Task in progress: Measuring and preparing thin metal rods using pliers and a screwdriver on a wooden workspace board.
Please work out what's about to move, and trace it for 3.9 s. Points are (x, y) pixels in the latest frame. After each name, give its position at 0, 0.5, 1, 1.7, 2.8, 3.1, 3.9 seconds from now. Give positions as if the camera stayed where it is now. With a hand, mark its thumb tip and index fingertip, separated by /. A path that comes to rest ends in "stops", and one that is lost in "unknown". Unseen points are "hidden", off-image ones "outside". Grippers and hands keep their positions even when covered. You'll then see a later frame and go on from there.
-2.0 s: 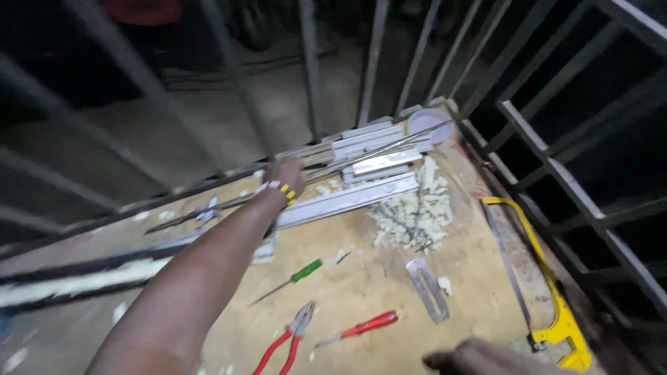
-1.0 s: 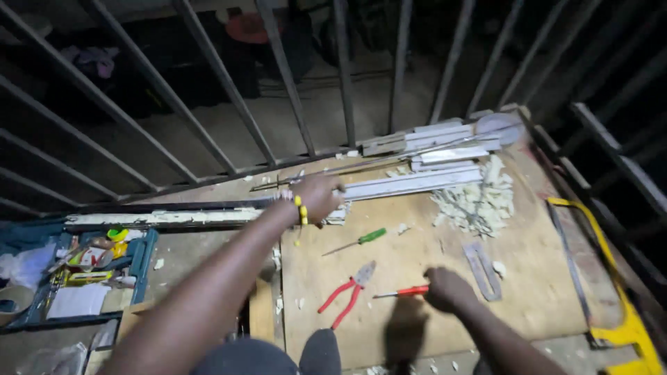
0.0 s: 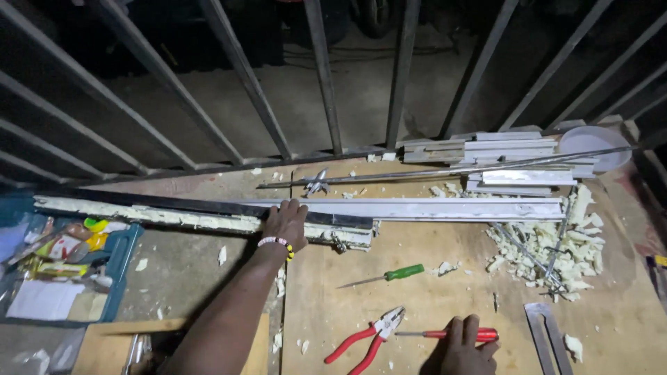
red-handled screwdriver: (446, 334) (445, 333) (445, 333) (445, 334) (421, 300) (362, 263) (375, 295)
metal profile with black strip: (203, 217) (201, 234) (203, 247) (201, 254) (200, 266) (194, 275) (108, 307)
left hand: (306, 238)/(305, 208) (296, 255)/(298, 239) (281, 268)/(294, 252) (259, 281)/(278, 244) (214, 275)/(218, 236) (212, 273)/(217, 243) (143, 286)/(144, 264)
right hand: (446, 348)/(460, 329) (447, 351)/(461, 329) (446, 355)/(461, 325) (435, 364)/(459, 329) (419, 308)/(431, 311) (367, 273)/(379, 273) (379, 308)/(388, 304)

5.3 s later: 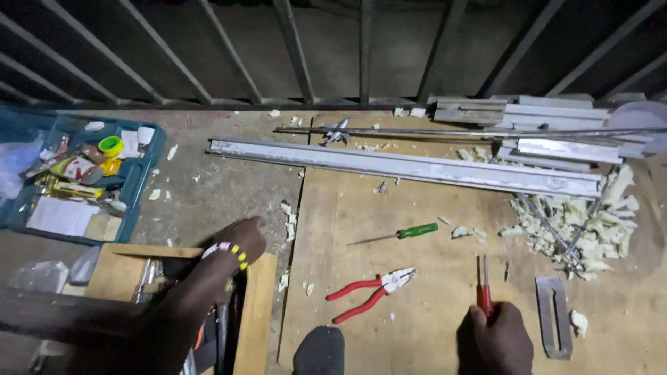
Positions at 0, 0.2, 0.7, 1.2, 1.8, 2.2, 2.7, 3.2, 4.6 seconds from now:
red-handled screwdriver: (484, 296) (488, 295) (489, 294) (498, 293) (498, 293) (510, 295) (507, 295) (502, 292) (509, 283)
green-handled screwdriver: (397, 234) (397, 234) (397, 234) (397, 234) (397, 234) (408, 254) (327, 201) (331, 186) hidden
red-handled pliers: (373, 291) (373, 291) (373, 291) (373, 291) (378, 281) (379, 278) (330, 245) stops
long thin metal rods: (474, 132) (474, 132) (474, 132) (474, 132) (474, 132) (474, 132) (474, 132) (474, 132) (506, 103)
left hand: (251, 239)/(266, 221) (271, 238)/(292, 204) (293, 229)/(296, 223) (328, 205)/(325, 198) (379, 294)/(374, 271) (381, 285)/(373, 271) (341, 237)/(320, 239) (348, 210)/(340, 199) (405, 116)/(408, 113)

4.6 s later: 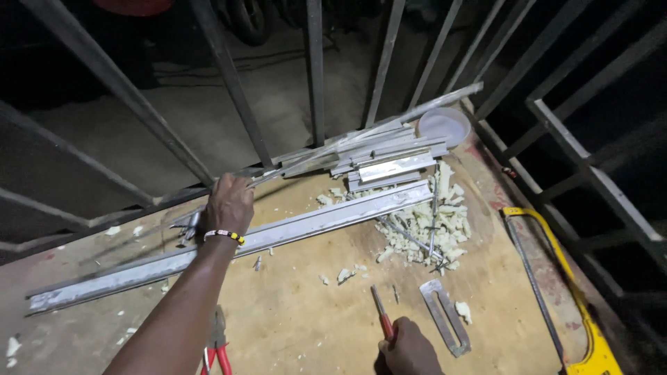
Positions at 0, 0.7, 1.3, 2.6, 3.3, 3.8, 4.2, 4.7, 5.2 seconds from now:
red-handled screwdriver: (386, 324) (384, 323) (387, 324) (406, 370) (365, 362) outside outside outside outside
long silver aluminium channel: (245, 242) (234, 244) (256, 269) (292, 312) (295, 297) (295, 297) (295, 295) (299, 293) (324, 300)
long thin metal rods: (328, 153) (320, 179) stops
left hand: (247, 192)/(250, 187) (286, 232)/(275, 212) (287, 268)/(287, 254) (319, 334)/(314, 287) outside outside outside outside (280, 341)/(278, 297)
right hand: (383, 342)/(395, 340) (386, 342)/(396, 339) (385, 340)/(395, 337) (478, 281)/(472, 256) (460, 334)/(473, 313) (451, 335)/(462, 324) (431, 296)/(440, 279) (437, 294)/(442, 269) (445, 312)/(446, 282)

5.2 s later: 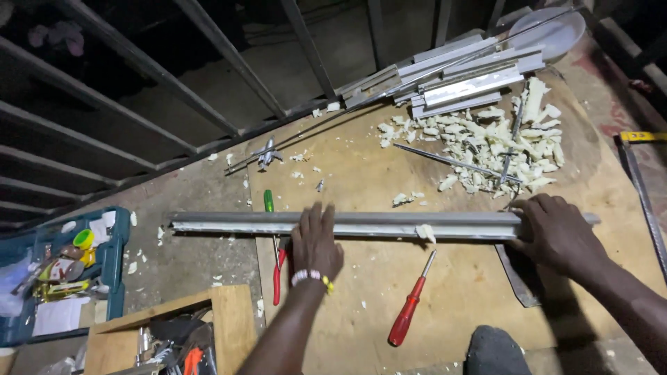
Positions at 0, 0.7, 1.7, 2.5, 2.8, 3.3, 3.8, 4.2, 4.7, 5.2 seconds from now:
long silver aluminium channel: (380, 224) (375, 258) (371, 244) (369, 242) (369, 242) (365, 245) stops
slotted flat metal plate: (518, 269) (518, 269) (518, 269) (518, 269) (518, 269) (531, 268) (635, 253) (645, 230) (646, 229) (620, 224)
left hand: (334, 247)/(332, 210) (368, 266)/(361, 257) (382, 256)/(363, 243) stops
right hand: (509, 242)/(515, 211) (572, 247)/(575, 229) (536, 220)/(554, 203) (536, 220)/(555, 202) (535, 243)/(560, 233) (527, 285)/(549, 277) (657, 270)/(632, 250) outside/(658, 230) outside/(659, 227) (648, 231)/(632, 226)

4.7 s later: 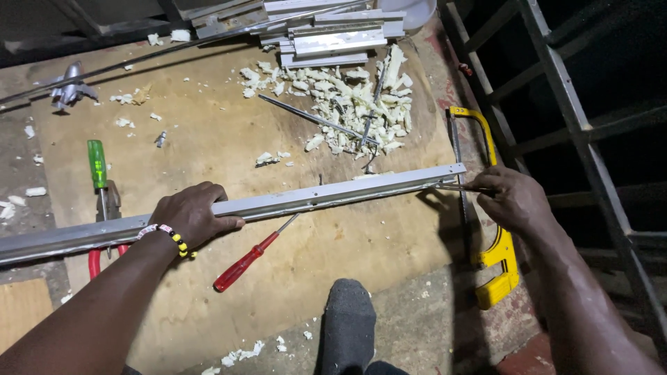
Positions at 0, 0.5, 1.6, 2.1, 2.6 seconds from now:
slotted flat metal plate: (461, 187) (445, 184) (404, 201) (385, 195) (346, 197)
right hand: (482, 194)/(467, 186) (461, 190)/(452, 186) (421, 205)/(416, 197) (406, 199)/(397, 196) (354, 190)/(353, 185)

